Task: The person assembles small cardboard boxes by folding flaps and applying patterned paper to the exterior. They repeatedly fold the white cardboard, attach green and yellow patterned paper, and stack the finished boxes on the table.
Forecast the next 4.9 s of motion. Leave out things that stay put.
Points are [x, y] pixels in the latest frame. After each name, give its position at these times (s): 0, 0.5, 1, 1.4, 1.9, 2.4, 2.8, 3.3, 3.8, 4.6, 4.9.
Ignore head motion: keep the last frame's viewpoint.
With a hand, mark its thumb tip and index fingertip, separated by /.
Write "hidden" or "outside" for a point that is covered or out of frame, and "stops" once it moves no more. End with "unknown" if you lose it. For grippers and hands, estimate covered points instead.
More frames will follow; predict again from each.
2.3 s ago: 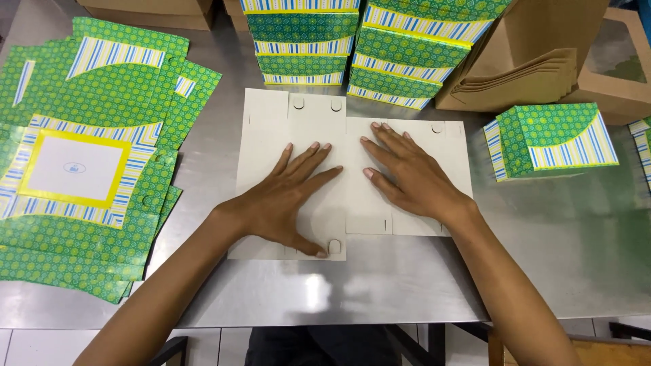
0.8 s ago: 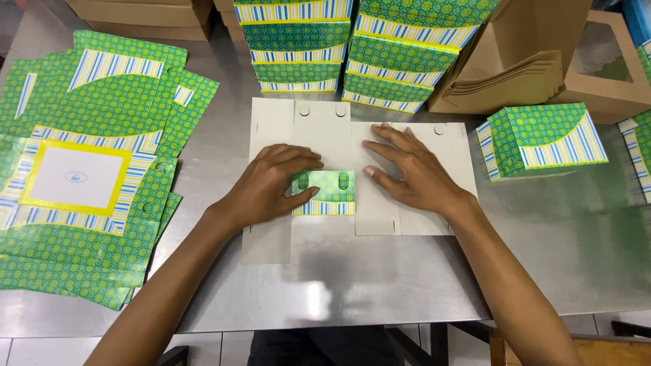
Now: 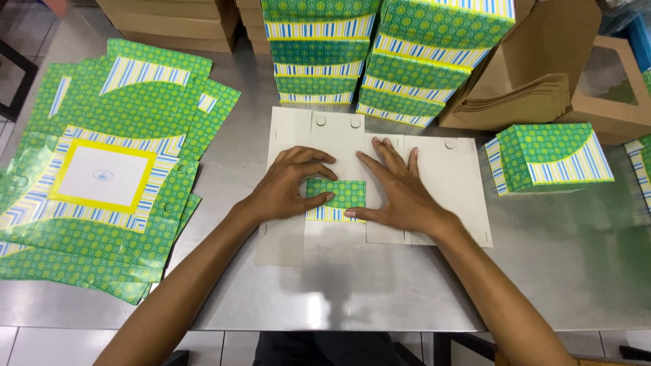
green patterned box blank with white inside: [366, 188] [365, 188] [366, 188] [366, 187] [365, 187] [364, 185] [365, 187] [366, 187] [371, 193] [380, 200] [380, 200]
left hand: [329, 196]/[336, 180] [328, 195]/[334, 181] [329, 195]/[333, 181] [330, 194]/[335, 181] [328, 196]/[334, 181] [328, 195]/[332, 180] [332, 204]/[336, 180] [335, 208]/[335, 183] [348, 220]/[354, 211] [366, 275]/[373, 242] [362, 279]/[375, 241]
right hand: [348, 217]/[357, 155] [317, 215]/[336, 158] [361, 214]/[373, 148] [360, 214]/[374, 145] [315, 212]/[332, 149] [336, 214]/[345, 154] [347, 215]/[347, 159] [346, 207]/[348, 156] [379, 161]/[379, 146] [363, 151]/[363, 127] [361, 150]/[363, 126]

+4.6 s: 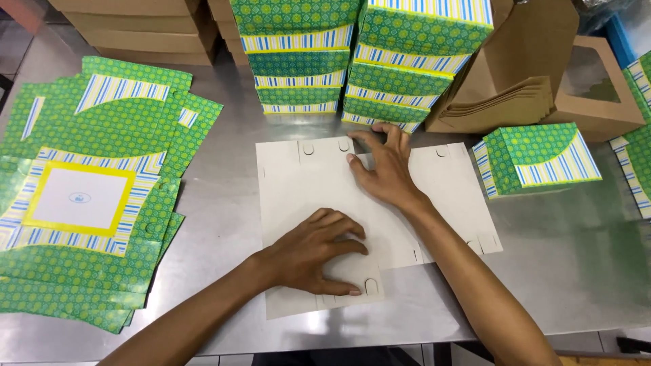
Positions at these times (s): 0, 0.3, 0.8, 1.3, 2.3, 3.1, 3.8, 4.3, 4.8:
left hand: [359, 290]/[364, 255] [354, 294]/[366, 254] [350, 295]/[363, 254] [356, 270]/[367, 204] [354, 269]/[355, 215] stops
right hand: [350, 160]/[350, 135] [349, 159]/[350, 135] [354, 162]/[367, 141] [357, 205]/[360, 184] [328, 172]/[345, 156] [356, 175]/[370, 157] [328, 174]/[348, 153] [326, 174]/[345, 151] [358, 174]/[374, 142]

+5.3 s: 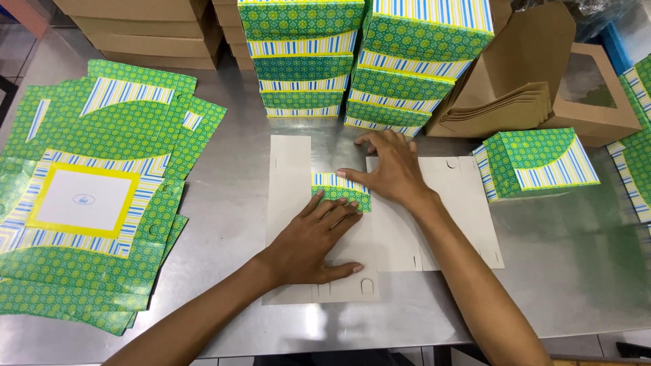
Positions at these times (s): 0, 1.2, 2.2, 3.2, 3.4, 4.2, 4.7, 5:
green patterned box blank with white inside: [373, 211] [374, 207] [361, 181] [364, 235] [359, 228] [357, 218] [358, 220] [354, 224]
left hand: [358, 268]/[360, 218] [341, 264]/[350, 176] [320, 208]/[321, 191] [312, 203]/[320, 161] [311, 201]/[311, 164] [324, 232]/[318, 166] [328, 231]/[320, 166] [318, 207]/[319, 168]
right hand: [343, 175]/[358, 146] [358, 183]/[345, 172] [429, 165]/[423, 158] [336, 311]/[325, 304] [341, 294]/[330, 283] [341, 252]/[333, 192] [299, 250]/[318, 175] [293, 251]/[320, 178]

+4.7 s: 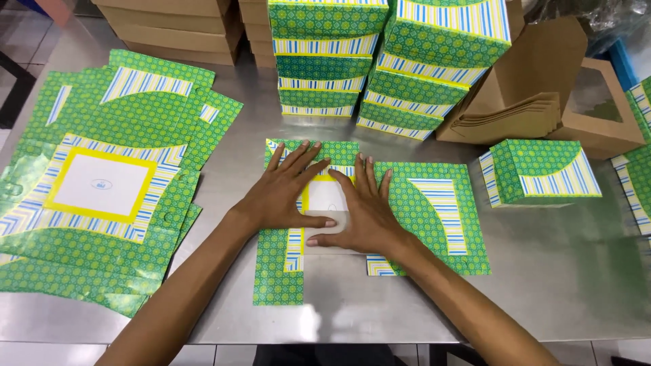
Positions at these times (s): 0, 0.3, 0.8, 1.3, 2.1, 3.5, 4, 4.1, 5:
left hand: [336, 227]/[331, 164] [327, 203]/[330, 166] [334, 189]/[315, 140] [333, 195]/[310, 147] [332, 192]/[319, 147] [348, 234]/[332, 219] [327, 278]/[333, 221] [328, 272]/[332, 219] [331, 209]/[332, 195]
right hand: [308, 244]/[329, 172] [302, 245]/[331, 175] [346, 252]/[340, 181] [328, 253]/[342, 173] [304, 258]/[326, 176] [356, 190]/[372, 173] [332, 185]/[353, 161] [323, 183]/[345, 158] [354, 184]/[359, 148]

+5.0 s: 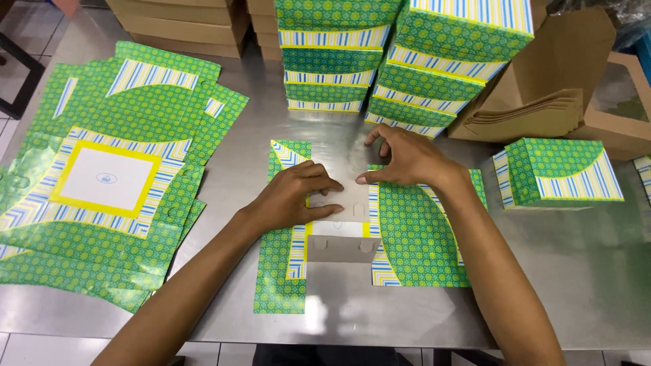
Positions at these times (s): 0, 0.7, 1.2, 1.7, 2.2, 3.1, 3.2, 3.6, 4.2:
left hand: [338, 208]/[340, 193] [336, 213]/[334, 207] [336, 211]/[336, 205] [335, 210]/[336, 204] [337, 210]/[336, 203] [327, 187]/[328, 156] [326, 180]/[323, 148] [320, 173]/[314, 137] [324, 173]/[332, 155]
right hand: [362, 182]/[368, 145] [327, 184]/[340, 153] [321, 181]/[329, 154] [347, 189]/[344, 145] [338, 186]/[346, 142] [373, 197]/[367, 198] [363, 220]/[359, 224] [349, 269]/[348, 248] [321, 326]/[312, 236]

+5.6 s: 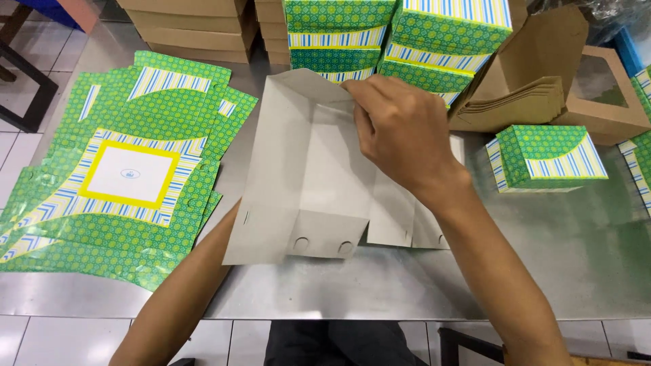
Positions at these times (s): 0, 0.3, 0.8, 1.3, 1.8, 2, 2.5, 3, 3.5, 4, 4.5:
green patterned box blank with white inside: [351, 173] [383, 184] [384, 197] stops
left hand: [303, 147]/[315, 143] [287, 137]/[297, 129] [319, 179]/[315, 136] [336, 190]/[336, 146] [330, 178]/[332, 143] [331, 178]/[333, 144] [330, 219]/[332, 140] [332, 219]/[334, 138] [308, 149]/[307, 122] [294, 151]/[288, 127] [295, 141]/[293, 130]
right hand: [364, 99]/[347, 88] [358, 131]/[353, 131] [342, 204]/[340, 183] [361, 280]/[351, 234] [350, 278]/[346, 255] [348, 266]/[348, 261] [348, 209]/[342, 209] [330, 203]/[340, 208] [325, 201]/[329, 191] [360, 211]/[361, 228] [347, 204]/[342, 159]

